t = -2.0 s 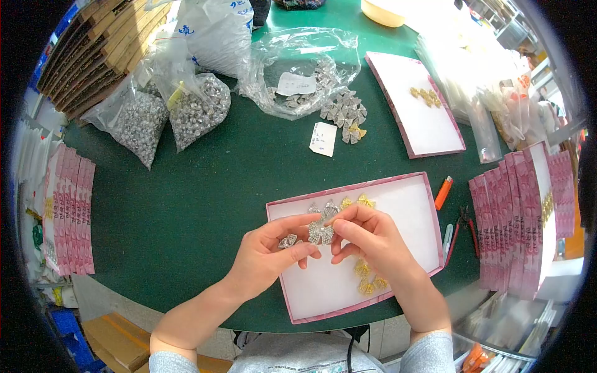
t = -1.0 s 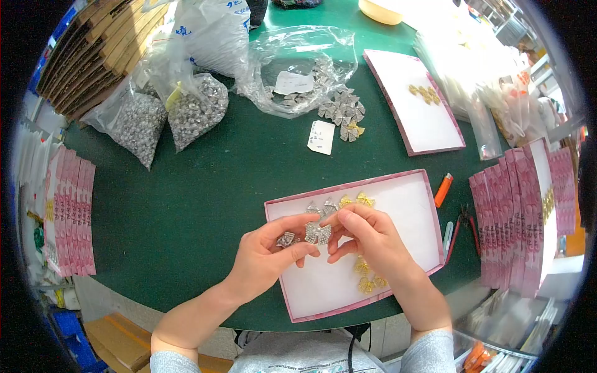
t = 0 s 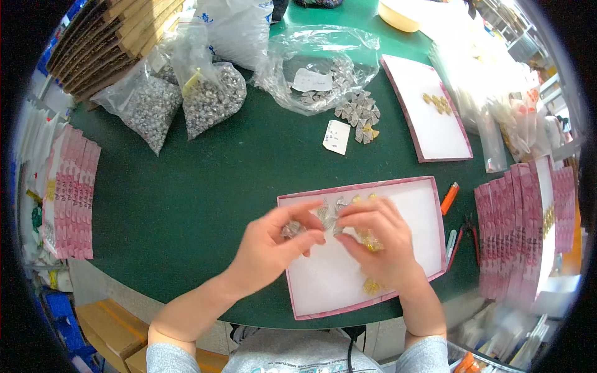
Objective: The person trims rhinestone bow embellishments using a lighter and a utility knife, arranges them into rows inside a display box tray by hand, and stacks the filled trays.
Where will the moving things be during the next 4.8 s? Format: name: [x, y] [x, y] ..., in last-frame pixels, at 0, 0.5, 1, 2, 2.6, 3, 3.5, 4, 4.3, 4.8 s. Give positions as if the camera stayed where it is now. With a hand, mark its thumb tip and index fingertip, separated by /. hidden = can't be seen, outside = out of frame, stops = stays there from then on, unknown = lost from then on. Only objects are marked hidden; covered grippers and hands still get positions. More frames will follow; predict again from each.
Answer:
silver rhinestone bow: [329, 222] [333, 238] [328, 234] hidden hidden hidden hidden hidden hidden [332, 232]
silver rhinestone bow: [292, 229] [261, 183] [282, 192] [325, 235] [332, 234] [332, 234] [333, 236] [333, 237] [331, 235] [379, 134]
left hand: [312, 239]/[319, 203] [267, 192]/[269, 153] [277, 190]/[300, 187] [321, 242]/[331, 245] [324, 252]/[328, 216] [323, 252]/[328, 217] [324, 254]/[333, 221] [323, 253]/[336, 223] [323, 251]/[333, 221] [333, 320]/[335, 306]
right hand: [345, 237]/[348, 222] [344, 250]/[342, 237] [339, 246]/[337, 232] [337, 241]/[334, 223] [346, 236]/[340, 227] [346, 237]/[340, 228] [344, 236]/[338, 228] [345, 237]/[334, 228] [342, 240]/[335, 232] [384, 136]/[386, 133]

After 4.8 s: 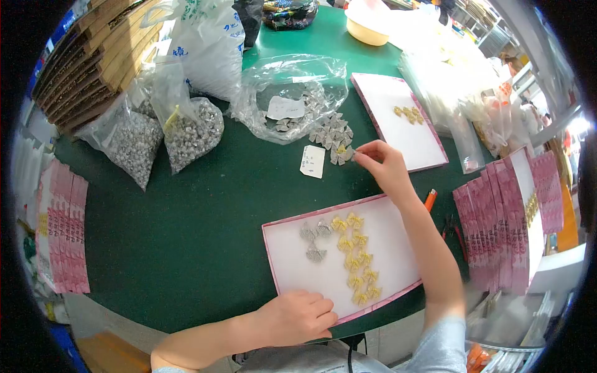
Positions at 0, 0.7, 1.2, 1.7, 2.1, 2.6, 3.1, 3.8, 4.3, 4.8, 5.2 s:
handful of silver bows: hidden hidden hidden hidden hidden [275, 89] [283, 87] [286, 270] [305, 252] [291, 258] [294, 260]
left hand: [328, 332]/[328, 319] [318, 326]/[316, 321] [323, 330]/[320, 318] [323, 331]/[319, 319] [324, 331]/[320, 318] [305, 273]/[324, 266] [261, 225]/[297, 225] [275, 237]/[306, 235] [288, 230]/[316, 227] [309, 263]/[313, 240] [314, 267]/[317, 242]
right hand: [357, 156]/[360, 153] [267, 127]/[254, 108] [248, 113]/[235, 97] [241, 125]/[226, 104] [240, 123]/[227, 103] [260, 99]/[263, 94] [271, 97]/[269, 90] [317, 280]/[305, 259] [332, 260]/[328, 242] [336, 249]/[331, 240] [334, 252]/[332, 243]

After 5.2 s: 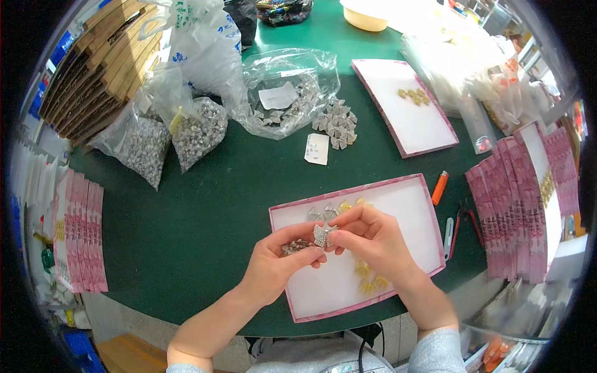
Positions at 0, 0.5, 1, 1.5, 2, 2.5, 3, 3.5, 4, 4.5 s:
handful of silver bows: [297, 246] [291, 244] [293, 244] [293, 244] [292, 244] [292, 244] [294, 244] [294, 243] [286, 244] [261, 251]
silver rhinestone bow: [325, 235] [320, 232] [322, 233] [323, 233] [322, 232] [323, 232] [323, 233] [323, 232] [317, 237] [346, 238]
left hand: [317, 252]/[319, 227] [313, 246]/[316, 222] [314, 249]/[317, 222] [312, 246]/[317, 222] [311, 244]/[315, 222] [312, 246]/[315, 222] [314, 247]/[318, 222] [314, 246]/[318, 222] [309, 243]/[315, 229] [261, 221]/[281, 216]
right hand: [335, 236]/[334, 228] [336, 233]/[330, 224] [339, 229]/[332, 225] [342, 223]/[330, 225] [343, 221]/[326, 223] [342, 226]/[328, 223] [342, 225]/[329, 224] [342, 225]/[330, 222] [333, 249]/[333, 238] [354, 249]/[356, 236]

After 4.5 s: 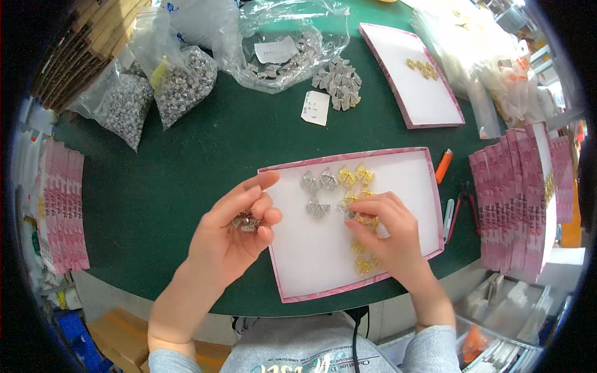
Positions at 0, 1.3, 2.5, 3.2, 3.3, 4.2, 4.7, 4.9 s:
silver rhinestone bow: [318, 208] [328, 198] [317, 209] stops
handful of silver bows: [246, 222] hidden hidden hidden [256, 189] [275, 227] [265, 216] [265, 216]
silver rhinestone bow: [347, 210] [344, 202] [330, 200] [329, 203] stops
left hand: [248, 185]/[273, 180] [325, 215]/[335, 203] [306, 220]/[318, 195] [314, 212]/[313, 183] [295, 187]/[301, 175] [284, 188]/[305, 177] [301, 216]/[308, 188] unknown
right hand: [354, 223]/[359, 208] [360, 210]/[361, 191] [349, 216]/[346, 197] [347, 217]/[343, 198] [354, 208]/[352, 188] [330, 199]/[322, 190] [338, 195]/[328, 192] [338, 194]/[326, 193]

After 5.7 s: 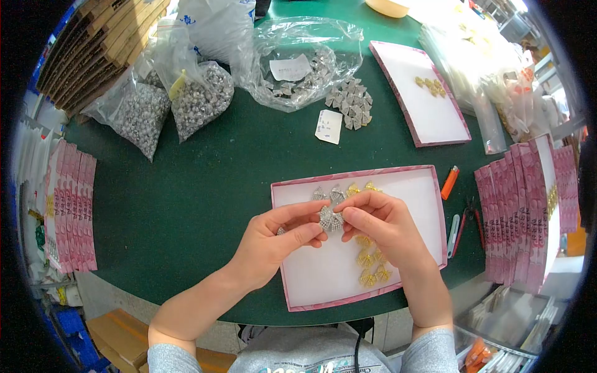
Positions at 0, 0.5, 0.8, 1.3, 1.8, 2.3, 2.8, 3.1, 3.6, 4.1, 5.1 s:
handful of silver bows: [281, 230] [279, 229] [279, 230] [289, 251] [299, 273] [365, 288] [418, 294] [415, 289] [415, 280] hidden hidden
silver rhinestone bow: [331, 220] [328, 218] [328, 218] [324, 217] [333, 258] [385, 288] [442, 268] [441, 261] [438, 248] [433, 204] [432, 211]
orange lighter: [450, 183] [450, 183] [450, 183] [450, 183] [450, 183] [450, 183] [450, 183] [450, 183] [451, 169] [465, 203] [437, 223]
light blue utility knife: [453, 235] [453, 235] [453, 235] [453, 235] [453, 235] [453, 235] [452, 230] [451, 222] stops
left hand: [317, 228]/[325, 203] [315, 228]/[322, 203] [315, 226]/[321, 204] [310, 222]/[312, 213] [324, 247]/[333, 254] [387, 285]/[388, 280] [440, 267]/[440, 265] [438, 260]/[438, 257] [435, 248]/[440, 244] [427, 204]/[434, 204] [429, 206]/[426, 211]
right hand: [349, 212]/[340, 210] [346, 212]/[338, 209] [346, 212]/[338, 208] [342, 220]/[336, 210] [356, 259]/[355, 251] [418, 286]/[421, 279] [457, 240]/[468, 238] [457, 234]/[465, 233] [454, 172]/[462, 167] [484, 202]/[456, 200] [455, 206]/[437, 239]

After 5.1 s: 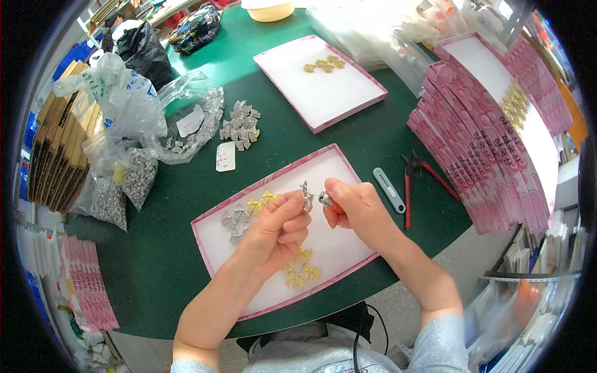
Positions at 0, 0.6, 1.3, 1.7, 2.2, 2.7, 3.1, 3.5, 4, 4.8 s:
silver rhinestone bow: [306, 197] [308, 199] [308, 199] [307, 198] [306, 198] [317, 205] [365, 265] [387, 287] [389, 281] [393, 286]
orange lighter: [333, 204] [332, 203] [330, 203] [330, 202] [337, 195] [395, 128] stops
light blue utility knife: [389, 190] [389, 190] [389, 190] [389, 190] [389, 190] [389, 190] [389, 190] [389, 190] [423, 211] [398, 292]
left hand: [296, 194]/[301, 200] [298, 194]/[306, 203] [297, 195]/[305, 203] [298, 195]/[303, 204] [296, 199]/[305, 203] [307, 205]/[320, 205] [360, 273]/[359, 269] [385, 292]/[381, 294] [387, 283]/[378, 289] [391, 283]/[379, 297]
right hand: [330, 181]/[335, 222] [331, 179]/[336, 219] [328, 180]/[337, 222] [328, 180]/[337, 221] [336, 171]/[337, 212] [363, 165]/[359, 145] [373, 266]/[370, 257] [410, 210]/[418, 201] [429, 230]/[427, 218] [399, 295]/[409, 285]

